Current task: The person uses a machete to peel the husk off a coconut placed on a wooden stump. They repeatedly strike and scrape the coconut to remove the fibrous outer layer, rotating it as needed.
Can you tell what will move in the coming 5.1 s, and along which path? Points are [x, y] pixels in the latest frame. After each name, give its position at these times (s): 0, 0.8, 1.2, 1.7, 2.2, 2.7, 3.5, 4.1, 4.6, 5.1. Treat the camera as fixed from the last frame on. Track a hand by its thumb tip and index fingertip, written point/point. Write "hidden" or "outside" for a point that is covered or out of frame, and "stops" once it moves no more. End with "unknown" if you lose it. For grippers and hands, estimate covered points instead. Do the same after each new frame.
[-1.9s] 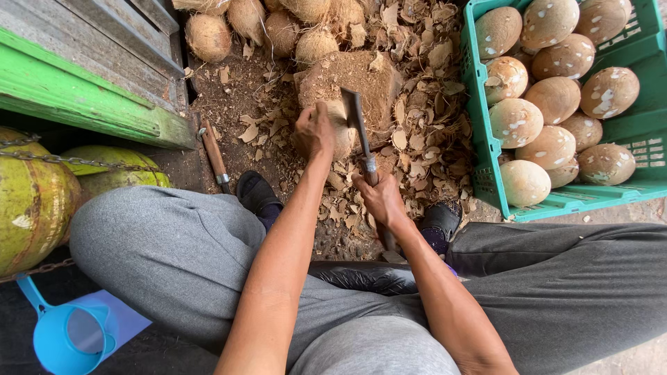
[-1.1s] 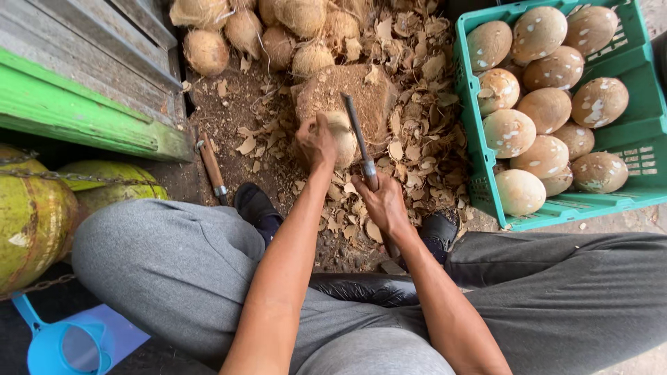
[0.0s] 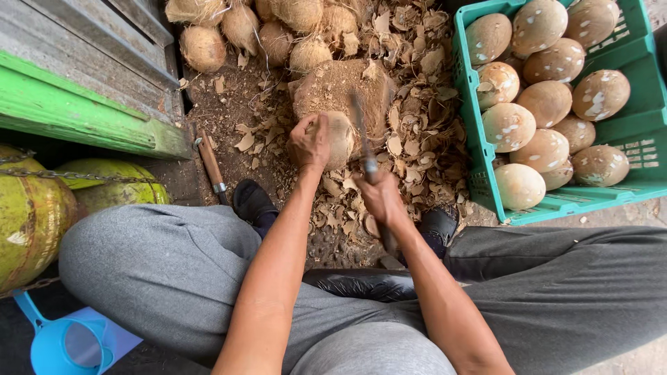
machete with dark wooden handle: [370, 166] [376, 162] [372, 161] [377, 156] [389, 154] [370, 162] [375, 161] [365, 162] [383, 158] [365, 168]
left hand: [323, 115]/[320, 121] [321, 107]/[323, 120] [316, 104]/[323, 121] [318, 113]/[320, 123] [318, 108]/[325, 122] [318, 102]/[321, 112] [306, 106]/[317, 122] stops
right hand: [356, 176]/[363, 191] [363, 177]/[378, 189] [355, 178]/[369, 190] [358, 172]/[367, 192] [367, 162]/[376, 182] [359, 180]/[365, 189] [366, 171]/[373, 180] [355, 167]/[361, 182] [367, 162]/[378, 183] [364, 172]/[362, 185]

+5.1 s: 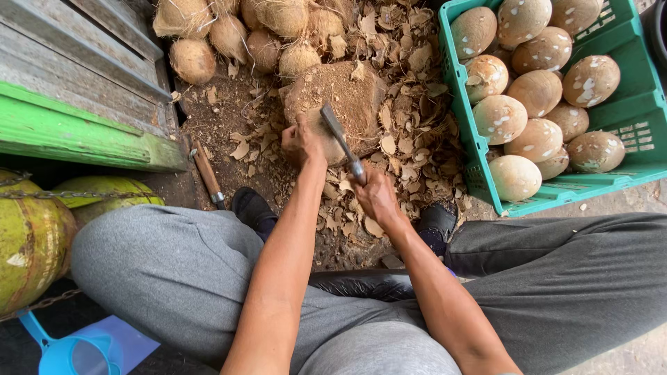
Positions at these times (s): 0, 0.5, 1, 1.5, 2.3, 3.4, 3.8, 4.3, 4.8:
machete with dark wooden handle: [357, 170] [365, 174] [364, 176] [373, 167] [380, 158] [364, 170] [364, 169] [358, 170] [365, 160]
left hand: [299, 111]/[306, 130] [291, 117]/[291, 121] [289, 118]/[297, 125] [303, 116]/[303, 130] [308, 118]/[308, 132] [318, 123]/[315, 138] [321, 128]/[312, 121] [304, 123]/[302, 138] [311, 114]/[315, 126]
right hand: [356, 174]/[355, 187] [354, 179]/[358, 192] [352, 178]/[365, 195] [364, 178]/[370, 190] [363, 171]/[367, 186] [354, 180]/[363, 191] [348, 176]/[362, 191] [343, 180]/[353, 196] [347, 166]/[361, 187]

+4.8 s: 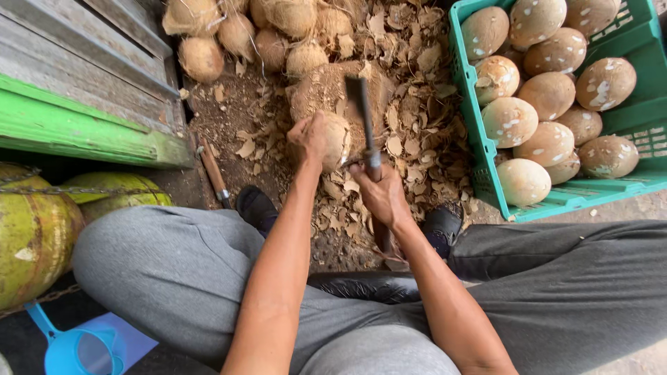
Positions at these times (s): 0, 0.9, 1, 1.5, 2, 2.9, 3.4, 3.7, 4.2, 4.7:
machete with dark wooden handle: [372, 158] [374, 154] [367, 161] [370, 168] [394, 145] [375, 159] [369, 166] [379, 155] [383, 160] [396, 145]
left hand: [319, 111]/[322, 122] [319, 116]/[321, 128] [321, 112]/[319, 122] [322, 124]/[319, 126] [313, 112]/[317, 122] [320, 112]/[326, 120] [312, 108]/[316, 121] [314, 120]/[307, 130] [314, 110]/[311, 121] [319, 112]/[322, 126]
right hand: [354, 164]/[367, 186] [360, 165]/[365, 184] [358, 172]/[361, 183] [354, 180]/[363, 201] [369, 158]/[376, 179] [355, 163]/[367, 180] [351, 167]/[366, 183] [366, 170]/[377, 181] [372, 171]/[378, 184] [373, 161]/[380, 182]

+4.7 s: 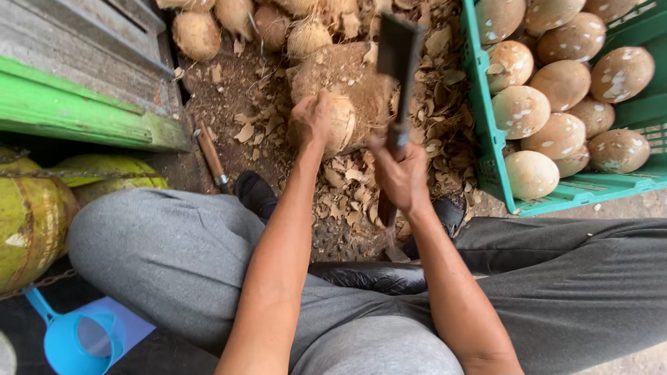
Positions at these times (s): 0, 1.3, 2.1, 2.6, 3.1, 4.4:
machete with dark wooden handle: [398, 131] [382, 137] [371, 144] [368, 149] [369, 155] [371, 144]
left hand: [319, 97]/[322, 112] [306, 101]/[313, 115] [315, 103]/[318, 114] [325, 95]/[307, 108] [323, 101]/[306, 103] [323, 101]/[323, 94]
right hand: [375, 148]/[382, 170] [363, 149]/[372, 169] [355, 150]/[361, 168] [357, 164]/[367, 171] [359, 168]/[362, 170] [357, 153]/[368, 172]

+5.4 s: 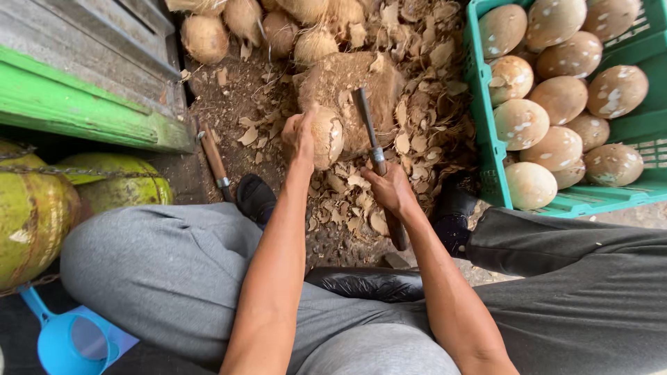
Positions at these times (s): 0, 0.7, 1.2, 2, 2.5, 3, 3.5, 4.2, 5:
left hand: [313, 111]/[303, 120] [314, 104]/[314, 113] [317, 100]/[318, 110] [316, 103]/[319, 121] [312, 102]/[311, 112] [307, 109]/[304, 120] [308, 114]/[308, 123] [323, 112]/[309, 125] [324, 110]/[314, 109]
right hand: [363, 171]/[374, 183] [355, 162]/[366, 179] [350, 170]/[365, 187] [357, 160]/[359, 177] [356, 173]/[356, 178] [363, 168]/[369, 181] [357, 163]/[361, 183] [357, 163]/[366, 182] [358, 166]/[371, 182]

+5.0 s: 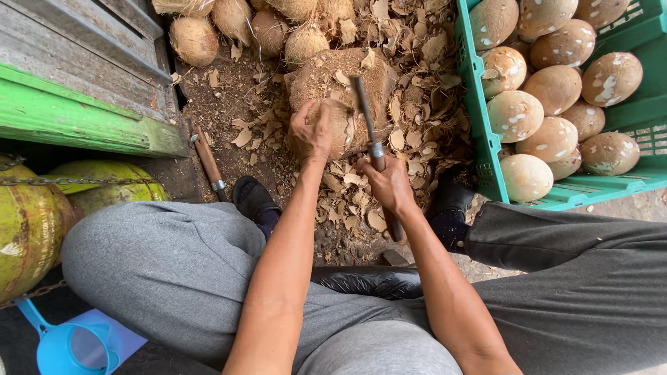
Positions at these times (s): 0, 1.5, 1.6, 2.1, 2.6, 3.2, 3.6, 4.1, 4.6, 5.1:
machete with dark wooden handle: [376, 151] [374, 146] [386, 132] [398, 139] [361, 150] [376, 134] [377, 150] [374, 150] [369, 153] [374, 141]
left hand: [324, 102]/[314, 102] [311, 94]/[308, 102] [315, 93]/[311, 103] [313, 95]/[313, 103] [323, 91]/[321, 109] [320, 108]/[312, 121] [329, 102]/[311, 94] [319, 91]/[319, 107] [321, 94]/[321, 109] [323, 96]/[318, 114]
right hand: [359, 158]/[372, 174] [365, 156]/[370, 166] [372, 147]/[382, 165] [373, 146]/[376, 168] [352, 155]/[364, 176] [357, 151]/[369, 168] [359, 158]/[364, 171] [356, 153]/[365, 172] [348, 157]/[355, 172] [357, 148]/[364, 170]

